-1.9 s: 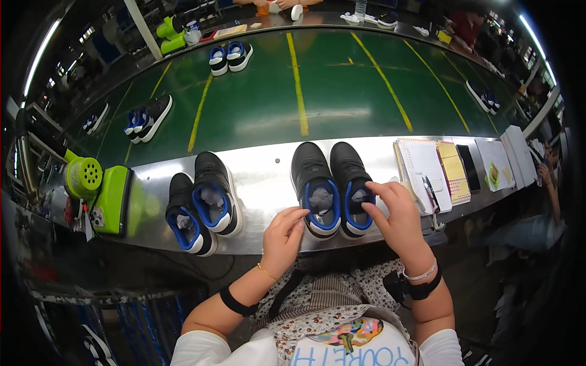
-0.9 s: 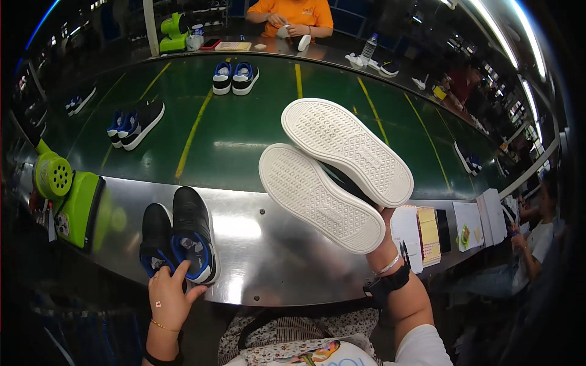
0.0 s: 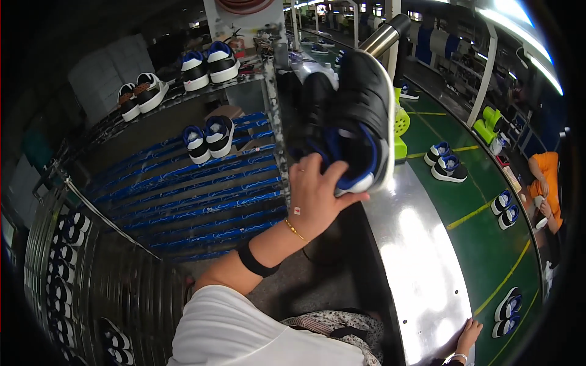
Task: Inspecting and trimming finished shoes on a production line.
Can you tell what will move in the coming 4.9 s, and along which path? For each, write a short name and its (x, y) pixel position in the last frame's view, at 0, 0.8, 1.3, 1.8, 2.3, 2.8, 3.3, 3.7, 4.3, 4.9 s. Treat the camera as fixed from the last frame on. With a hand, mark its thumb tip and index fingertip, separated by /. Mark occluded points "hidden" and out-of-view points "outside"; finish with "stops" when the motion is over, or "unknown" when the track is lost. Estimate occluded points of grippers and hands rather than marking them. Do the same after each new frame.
pair of black sneakers with blue lining: (346, 124) (151, 150) (223, 134) hidden hidden hidden hidden hidden hidden hidden
black sneaker, left foot: (439, 154) (439, 154) (439, 154) (455, 165) (456, 179) (457, 321) (439, 321) (441, 321) (443, 317) (442, 323)
black sneaker, right foot: (450, 169) (450, 169) (450, 169) (461, 181) (463, 195) (445, 347) (434, 349) (437, 346) (435, 352) (437, 364)
left hand: (362, 198)/(340, 169) (176, 163)/(165, 153) (302, 164)/(304, 150) (437, 182)/(448, 169) (451, 195)/(448, 184) (398, 358)/(414, 344) (453, 306)/(435, 310) (450, 314)/(430, 316) (417, 321)/(430, 309) (417, 326)/(422, 327)
right hand: (471, 320)/(472, 322) (476, 317)/(478, 317) (461, 327)/(468, 330) (449, 334)/(463, 334) (449, 317)/(460, 319) (446, 347)/(455, 343) (455, 349)/(435, 358) (454, 340)/(435, 350) outside/(429, 361) outside/(430, 358)

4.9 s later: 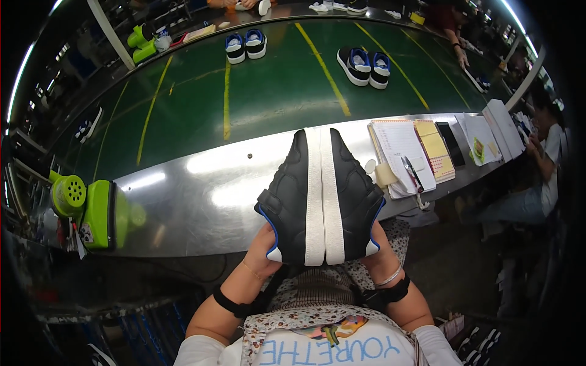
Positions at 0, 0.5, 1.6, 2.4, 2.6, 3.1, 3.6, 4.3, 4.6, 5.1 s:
black sneaker, left foot: (291, 197) (289, 200) (289, 178) (282, 178) (282, 178) (278, 183) (270, 203) (268, 188) (279, 170) (288, 170)
black sneaker, right foot: (353, 197) (354, 197) (348, 180) (347, 179) (347, 180) (344, 184) (339, 194) (343, 186) (338, 169) (341, 167)
left hand: (287, 226)/(296, 208) (283, 228)/(294, 210) (285, 237)/(273, 193) (273, 234)/(273, 195) (275, 235)/(274, 197) (269, 234)/(269, 197) (251, 196)/(248, 185) (249, 182)/(272, 178) (268, 171)/(285, 166) (276, 169)/(294, 164)
right hand: (355, 215)/(343, 199) (361, 221)/(346, 200) (342, 235)/(360, 195) (348, 231)/(360, 197) (349, 233)/(360, 197) (352, 234)/(357, 199) (363, 188)/(364, 176) (362, 178)/(343, 175) (353, 170)/(332, 167) (354, 165)/(330, 162)

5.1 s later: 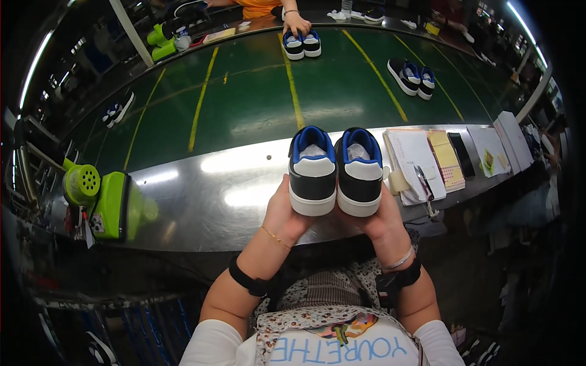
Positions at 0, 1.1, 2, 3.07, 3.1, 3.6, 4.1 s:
black sneaker, left foot: (312, 170) (276, 152) (279, 154) (282, 163) (285, 166) (299, 193) (300, 191)
black sneaker, right foot: (359, 171) (398, 163) (398, 163) (383, 172) (379, 174) (343, 194) (346, 194)
left hand: (298, 170)/(315, 166) (279, 173)/(274, 165) (279, 173)/(279, 168) (258, 179)/(277, 168) (257, 180)/(281, 168) (277, 199)/(296, 193) (279, 194)/(298, 192)
right hand: (371, 170)/(349, 166) (403, 181)/(397, 174) (402, 181)/(397, 177) (394, 189)/(384, 181) (394, 190)/(380, 182) (369, 194)/(342, 188) (367, 194)/(345, 190)

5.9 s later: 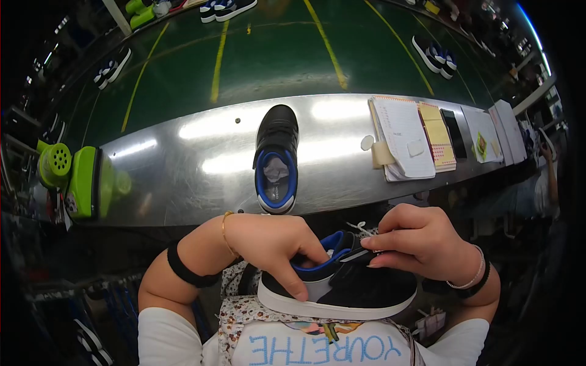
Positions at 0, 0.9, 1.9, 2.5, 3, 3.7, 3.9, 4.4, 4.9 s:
black sneaker, left foot: (277, 157) (277, 157) (277, 157) (277, 157) (277, 157) (277, 157) (277, 157) (230, 164) (224, 164)
black sneaker, right foot: (339, 282) (322, 271) (327, 246) (328, 234) (312, 153) (282, 166) (276, 145) (267, 154) (267, 154)
black thread snips on a cord: (361, 253) (348, 256) (351, 245) (351, 241) (438, 140) (529, 194) (438, 137) (375, 156) (375, 156)
beige rubber cleaning block: (382, 154) (382, 154) (382, 154) (382, 154) (382, 154) (382, 154) (382, 154) (347, 163) (366, 171)
left hand: (302, 300)/(307, 279) (299, 295)/(298, 273) (315, 283)/(299, 258) (317, 268)/(304, 247) (315, 207)/(319, 182) (265, 227)/(278, 210) (281, 206)/(290, 190) (212, 182)/(206, 167) (206, 166)/(205, 146)
right hand: (373, 263)/(371, 243) (356, 270)/(358, 250) (352, 259)/(360, 242) (335, 245)/(337, 218) (432, 138)/(428, 136) (539, 182)/(542, 170) (438, 143)/(447, 130) (345, 171)/(336, 147) (352, 172)/(360, 149)

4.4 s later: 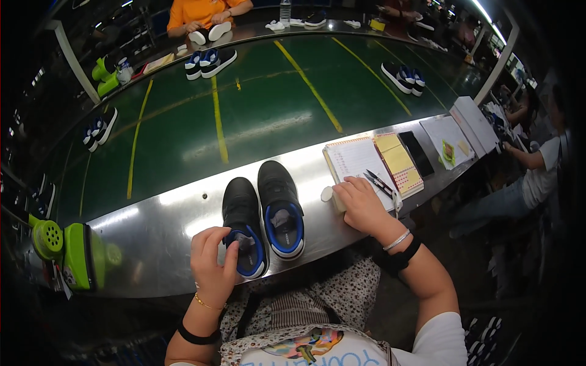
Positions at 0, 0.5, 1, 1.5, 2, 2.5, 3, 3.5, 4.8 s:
black sneaker, left foot: (244, 225) (239, 226) (234, 231) (229, 234) (229, 234) (229, 234) (229, 234) (229, 234) (231, 227)
black sneaker, right foot: (280, 209) (280, 209) (270, 220) (266, 221) (266, 221) (266, 221) (266, 221) (266, 221) (277, 220)
beige rubber cleaning block: (341, 200) (358, 203) (347, 203) stops
red pen: hidden hidden hidden (374, 153) (380, 154) (364, 166) (359, 166) (369, 167) (371, 164)
left hand: (235, 245)/(228, 232) (223, 231)/(216, 212) (226, 219)/(237, 209) (184, 248)/(188, 240) (189, 256)/(190, 253) unknown
right hand: (347, 208)/(335, 189) (354, 208)/(357, 185) (268, 236)/(267, 204) (369, 159)/(370, 144) (370, 142)/(369, 138) (336, 164)/(337, 169) (334, 167)/(335, 172) (360, 152)/(358, 151) (274, 278)/(268, 257)

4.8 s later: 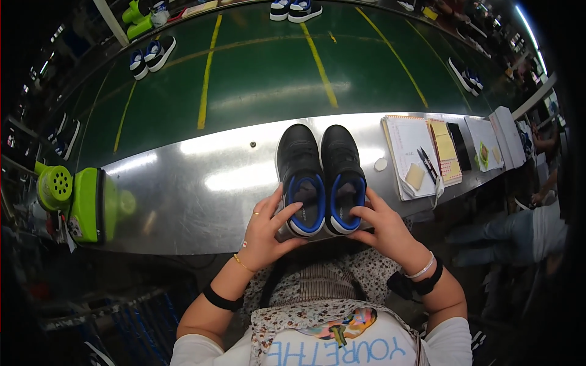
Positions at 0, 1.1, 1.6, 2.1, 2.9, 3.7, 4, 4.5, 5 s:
black sneaker, left foot: (300, 178) (489, 271) hidden hidden hidden hidden hidden hidden hidden
black sneaker, right foot: (343, 178) (460, 285) hidden hidden hidden hidden hidden hidden hidden
pair of black sneakers with blue lining: (151, 57) (151, 57) (151, 57) (151, 57) (151, 57) (225, 57) (348, 120) (352, 175) (362, 166)
left hand: (300, 240)/(297, 204) (329, 244)/(342, 242) (320, 238)/(336, 238) (290, 224)/(296, 220) (192, 83)/(184, 69) (226, 76)/(214, 67) (328, 180)/(314, 158) (303, 144)/(298, 162) (307, 154)/(301, 167)
right hand: (352, 235)/(352, 213) (480, 303)/(484, 297) unknown

